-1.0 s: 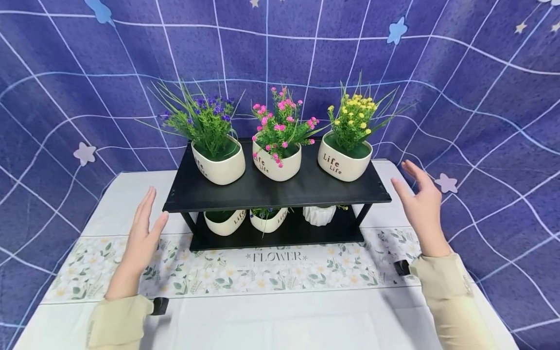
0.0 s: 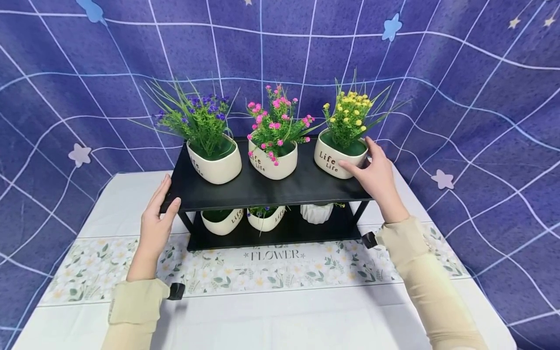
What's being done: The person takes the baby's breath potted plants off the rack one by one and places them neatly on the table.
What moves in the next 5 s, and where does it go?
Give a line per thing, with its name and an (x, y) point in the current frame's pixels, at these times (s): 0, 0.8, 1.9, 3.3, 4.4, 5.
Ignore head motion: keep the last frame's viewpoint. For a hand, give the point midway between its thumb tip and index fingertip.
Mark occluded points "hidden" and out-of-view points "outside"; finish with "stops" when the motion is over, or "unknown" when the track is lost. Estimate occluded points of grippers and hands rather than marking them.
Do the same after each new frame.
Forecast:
yellow flower plant in white pot: (343, 141) (347, 142) (381, 129) (395, 139) (394, 160) (390, 169)
right hand: (348, 148) (352, 149) (385, 135) (395, 146) (396, 167) (392, 175)

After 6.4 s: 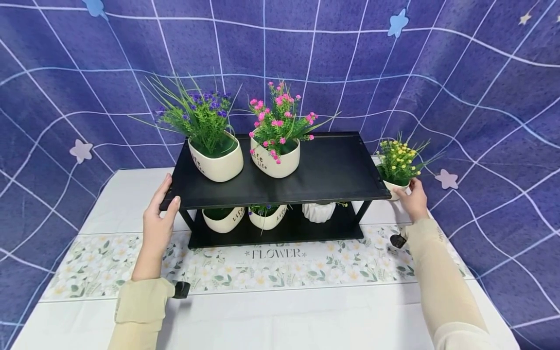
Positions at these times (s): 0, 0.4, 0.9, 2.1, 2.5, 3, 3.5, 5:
right hand: (399, 182) (399, 181) (399, 179) (410, 133) (393, 129) (357, 140) (334, 145) (289, 152)

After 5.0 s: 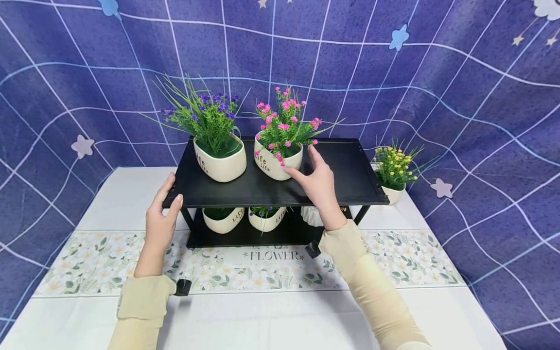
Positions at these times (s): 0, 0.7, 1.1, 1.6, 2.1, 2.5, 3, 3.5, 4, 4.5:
pink flower plant in white pot: (280, 142) (280, 142) (280, 142) (281, 141) (289, 141) (299, 142) (320, 142) (340, 143) (354, 148) (371, 151)
right hand: (292, 155) (285, 153) (282, 152) (280, 152) (289, 152) (298, 152) (320, 151) (341, 152) (354, 157) (370, 160)

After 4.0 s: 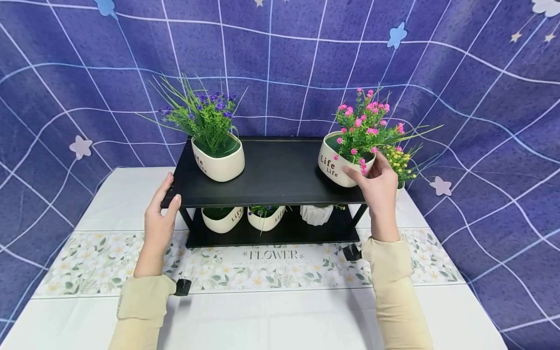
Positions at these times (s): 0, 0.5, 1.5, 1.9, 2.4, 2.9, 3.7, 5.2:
pink flower plant in white pot: (353, 147) (369, 149) (399, 152) (411, 154) (419, 160) (412, 172) (397, 186) (389, 198)
right hand: (352, 156) (368, 158) (396, 165) (408, 167) (416, 173) (410, 185) (399, 197) (391, 207)

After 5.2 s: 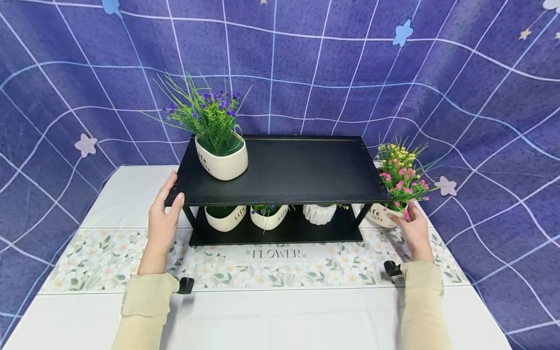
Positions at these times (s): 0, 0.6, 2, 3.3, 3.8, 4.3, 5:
right hand: (395, 207) (391, 208) (421, 202) (355, 149) (309, 153) (272, 158) (241, 162)

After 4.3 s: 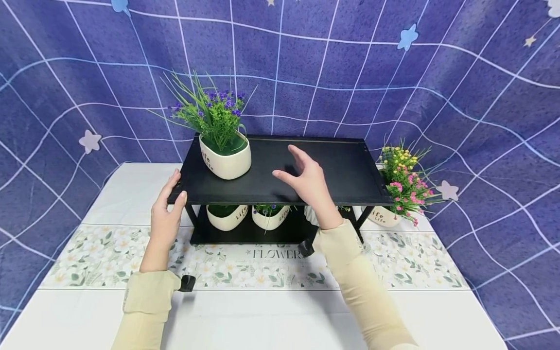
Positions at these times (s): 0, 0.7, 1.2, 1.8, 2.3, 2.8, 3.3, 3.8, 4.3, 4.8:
purple flower plant in white pot: (221, 135) (221, 135) (221, 135) (220, 134) (221, 135) (220, 135) (226, 138) (237, 140) (271, 140) (297, 144)
right hand: (276, 158) (245, 162) (234, 160) (231, 154) (229, 150) (225, 152) (231, 154) (243, 156) (275, 156) (301, 160)

